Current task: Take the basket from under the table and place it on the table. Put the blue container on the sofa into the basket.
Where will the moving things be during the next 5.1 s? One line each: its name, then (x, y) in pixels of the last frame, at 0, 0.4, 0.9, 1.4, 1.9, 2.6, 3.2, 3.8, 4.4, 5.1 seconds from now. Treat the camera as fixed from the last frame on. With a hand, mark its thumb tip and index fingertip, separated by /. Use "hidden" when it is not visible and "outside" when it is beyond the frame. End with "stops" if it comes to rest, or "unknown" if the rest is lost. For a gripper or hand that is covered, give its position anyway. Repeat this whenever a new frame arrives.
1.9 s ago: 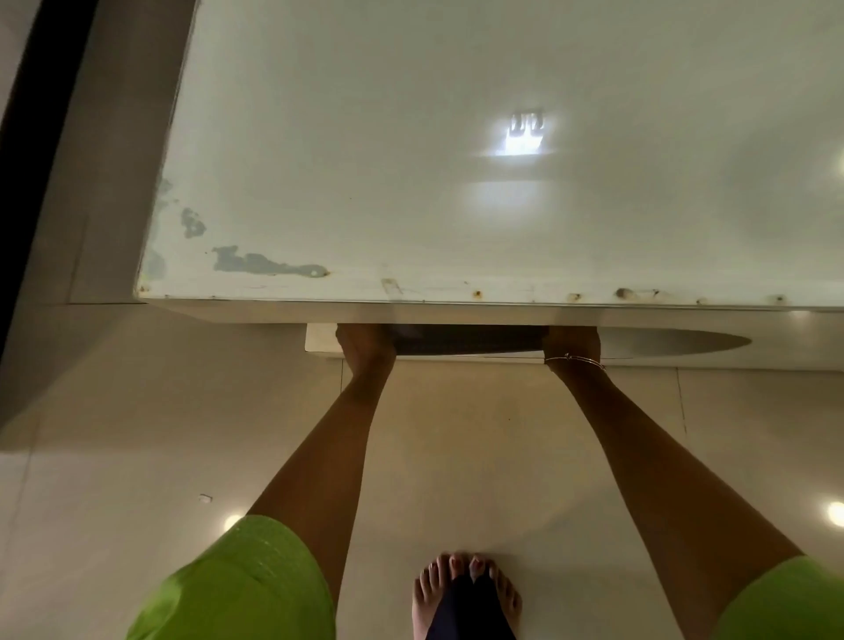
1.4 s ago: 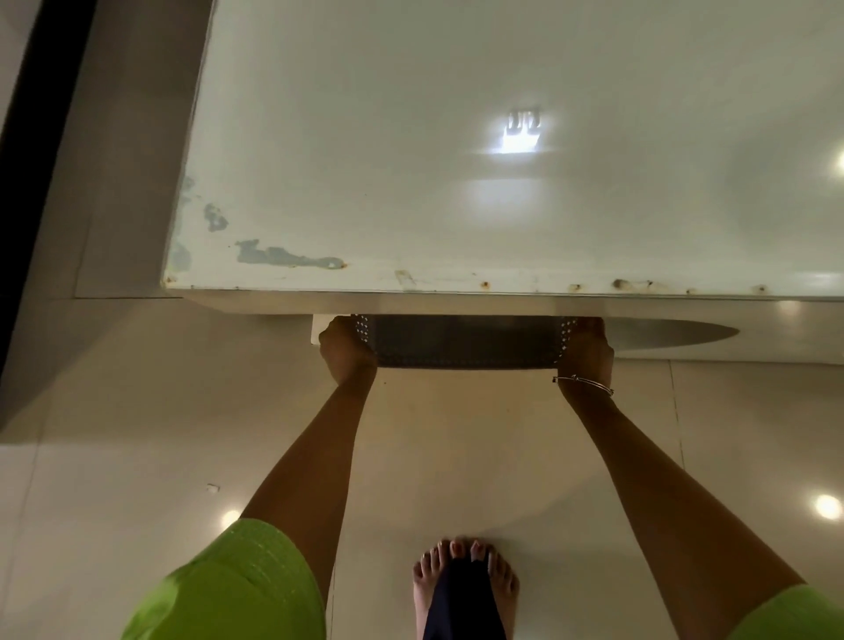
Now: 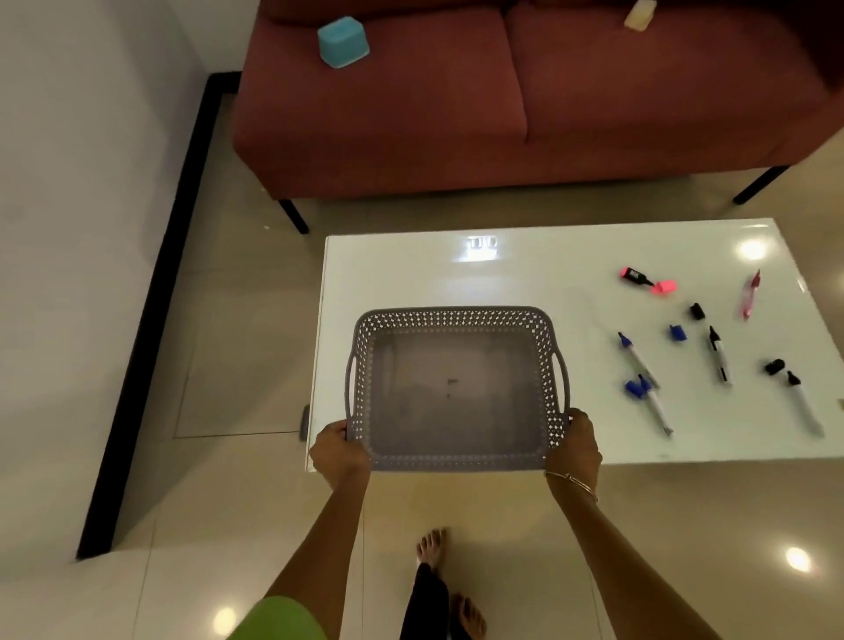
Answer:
gray perforated plastic basket: (455, 388) (447, 346) (449, 350) stops
blue container with white lid: (343, 42) (343, 42) (343, 42) (343, 42) (343, 42) (343, 42) (343, 42) (350, 31) (366, 40) (392, 55)
left hand: (348, 439)/(353, 425) (358, 389)/(361, 385) (366, 388)/(361, 384) (378, 370)/(355, 344) (267, 331)/(246, 304) (201, 177)/(195, 147) (268, 40)/(264, 21) (302, 38)/(305, 23) (331, 67)/(346, 45) (334, 76)/(349, 46)
right hand: (558, 432)/(561, 418) (537, 382)/(540, 366) (535, 384)/(542, 371) (450, 369)/(473, 336) (300, 333)/(319, 297) (226, 176)/(258, 157) (285, 30)/(325, 28) (326, 22)/(354, 38) (364, 25)/(380, 47) (380, 47)/(412, 55)

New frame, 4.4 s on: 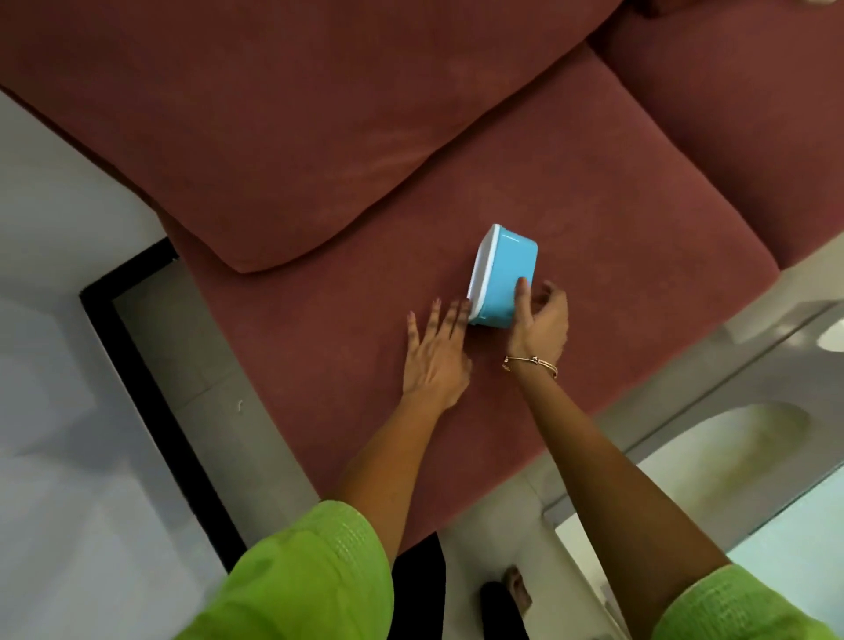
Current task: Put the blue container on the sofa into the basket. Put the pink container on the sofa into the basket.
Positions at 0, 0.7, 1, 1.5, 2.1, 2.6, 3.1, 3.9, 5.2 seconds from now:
blue container with white lid: (502, 276) (563, 279) (563, 275) (779, 413) outside outside outside stops
left hand: (464, 352)/(462, 296) (470, 358)/(471, 296) (484, 352)/(492, 288) (647, 448)/(682, 390) outside outside outside outside (832, 6)/outside
right hand: (522, 278)/(544, 283) (539, 281)/(611, 272) (512, 300)/(609, 272) (718, 438)/(837, 425) outside outside outside outside outside

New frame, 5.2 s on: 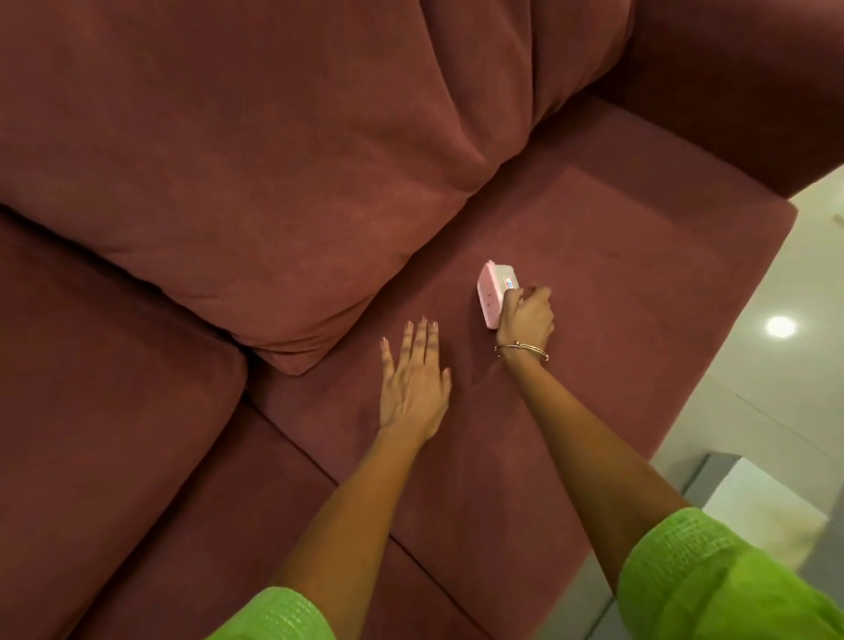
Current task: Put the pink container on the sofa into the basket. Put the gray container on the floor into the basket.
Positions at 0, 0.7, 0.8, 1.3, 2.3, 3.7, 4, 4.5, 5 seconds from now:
small container with pink lid: (497, 293) (523, 297) (530, 312) outside outside outside stops
left hand: (444, 364)/(427, 316) (462, 360)/(447, 312) (476, 373)/(461, 321) outside outside outside outside outside outside
right hand: (523, 291)/(530, 293) (521, 292)/(530, 308) (529, 308)/(535, 326) outside outside outside outside outside outside

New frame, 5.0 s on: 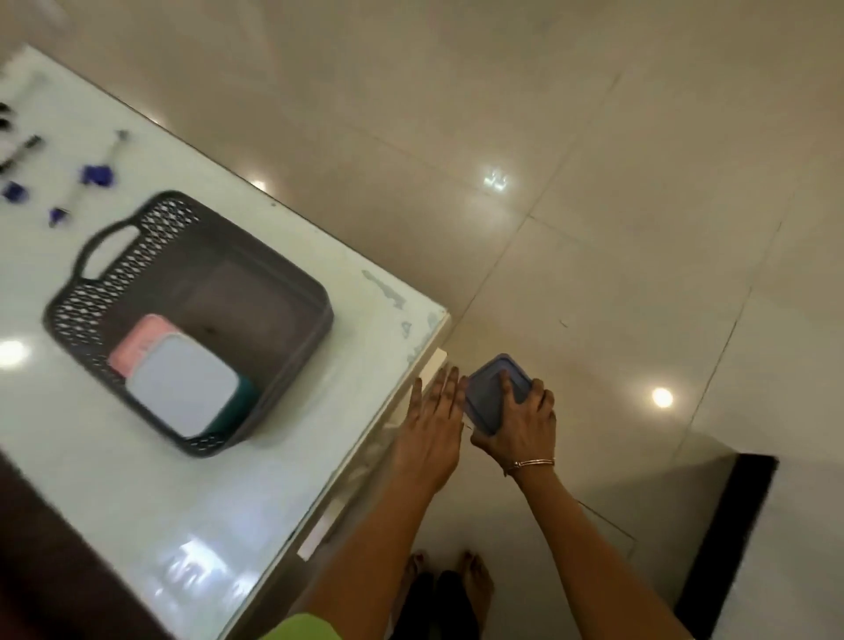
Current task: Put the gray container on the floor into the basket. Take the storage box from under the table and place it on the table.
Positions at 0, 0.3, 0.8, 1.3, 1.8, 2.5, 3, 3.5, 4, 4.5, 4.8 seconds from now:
gray square lidded container: (497, 393) (419, 309) (192, 290) (247, 314) (273, 332) stops
brown storage box with compartments: hidden hidden hidden hidden hidden hidden hidden hidden (138, 141) (157, 168) (140, 110)
left hand: (456, 415)/(457, 367) (342, 349)/(340, 275) (125, 349)/(104, 284) (164, 328)/(135, 275) (195, 298)/(164, 263) (188, 131)/(129, 129) (64, 73)/(5, 89) (124, 31)/(97, 56) (158, 137)/(157, 160) (167, 182)/(176, 193) (154, 120)/(156, 114)
right hand: (471, 436)/(508, 375) (401, 373)/(454, 281) (185, 344)/(236, 262) (227, 363)/(262, 292) (243, 319)/(259, 283) (190, 105)/(150, 81) (74, 55)/(38, 53) (117, 23)/(86, 35) (142, 120)/(138, 127) (137, 156)/(149, 160) (142, 99)/(150, 104)

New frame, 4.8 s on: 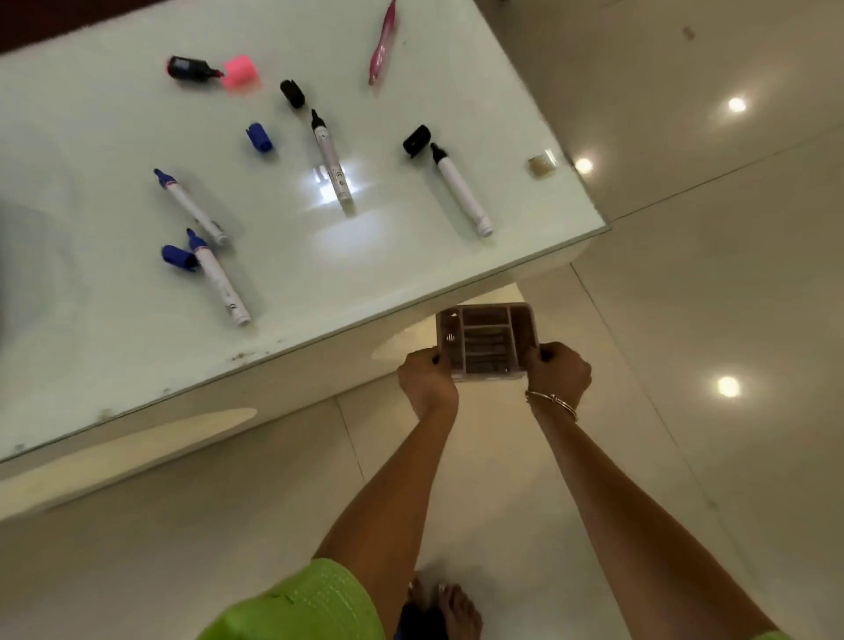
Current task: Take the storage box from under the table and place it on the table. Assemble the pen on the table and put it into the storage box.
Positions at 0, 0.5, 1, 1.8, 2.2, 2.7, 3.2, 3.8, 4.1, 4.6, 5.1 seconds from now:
brown storage box with compartments: (487, 340) (495, 272) outside outside stops
white marker with blue tip: (219, 277) (219, 277) (219, 277) (219, 277) (219, 277) (236, 247) (220, 254) (212, 230) (202, 213) (8, 67) (47, 140)
blue marker cap: (178, 257) (178, 257) (178, 257) (178, 257) (178, 257) (198, 250) (169, 241) (168, 207) (153, 182) outside outside
left hand: (443, 355)/(457, 362) (387, 296)/(384, 311) outside outside (139, 244)/(135, 279) (180, 225)/(185, 256) (156, 217)/(173, 248) (149, 177)/(164, 207) (138, 160)/(146, 182) outside (129, 196)/(147, 215)
right hand: (535, 351)/(532, 357) (606, 281)/(617, 300) (43, 152)/(79, 162) (93, 171)/(130, 191) (181, 268)/(233, 245) (230, 254)/(239, 242) (208, 257)/(210, 242) (185, 215)/(203, 221) (186, 200)/(192, 220) outside (126, 103)/(136, 106)

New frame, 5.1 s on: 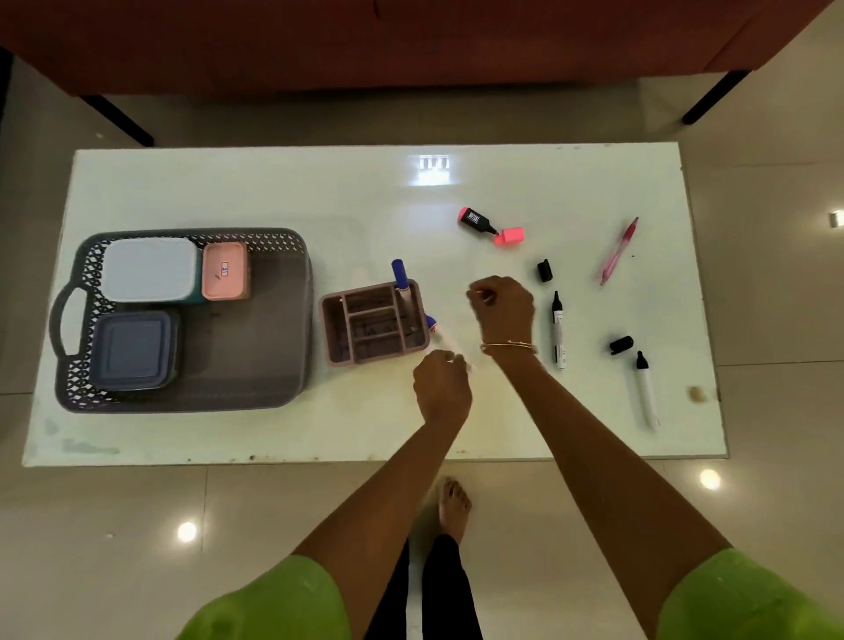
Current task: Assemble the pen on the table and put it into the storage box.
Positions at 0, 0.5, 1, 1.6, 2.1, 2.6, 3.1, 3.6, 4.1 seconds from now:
white marker with blue tip: (446, 340) (466, 319) (471, 317) (481, 330) (486, 326) (442, 287) (407, 309) stops
blue marker cap: (505, 299) (498, 300) (495, 296) (501, 304) (500, 303) (469, 240) (399, 285) stops
white marker with black tip: (558, 330) (558, 330) (558, 330) (558, 330) (558, 330) (558, 330) (558, 330) (558, 330) (573, 316)
left hand: (455, 355)/(447, 355) (469, 344)/(453, 348) (456, 345)/(461, 346) (467, 345)/(466, 352) (476, 352)/(473, 349) (476, 359)/(457, 352) (459, 359)/(461, 361) (555, 275)/(532, 276) (549, 294)/(537, 279)
right hand: (470, 294)/(470, 291) (501, 306)/(512, 309) (496, 299)/(501, 296) (507, 293)/(496, 288) (506, 291)/(501, 283) (460, 240)/(464, 221) (456, 288)/(460, 267) (548, 329)/(564, 336) (565, 326)/(572, 327)

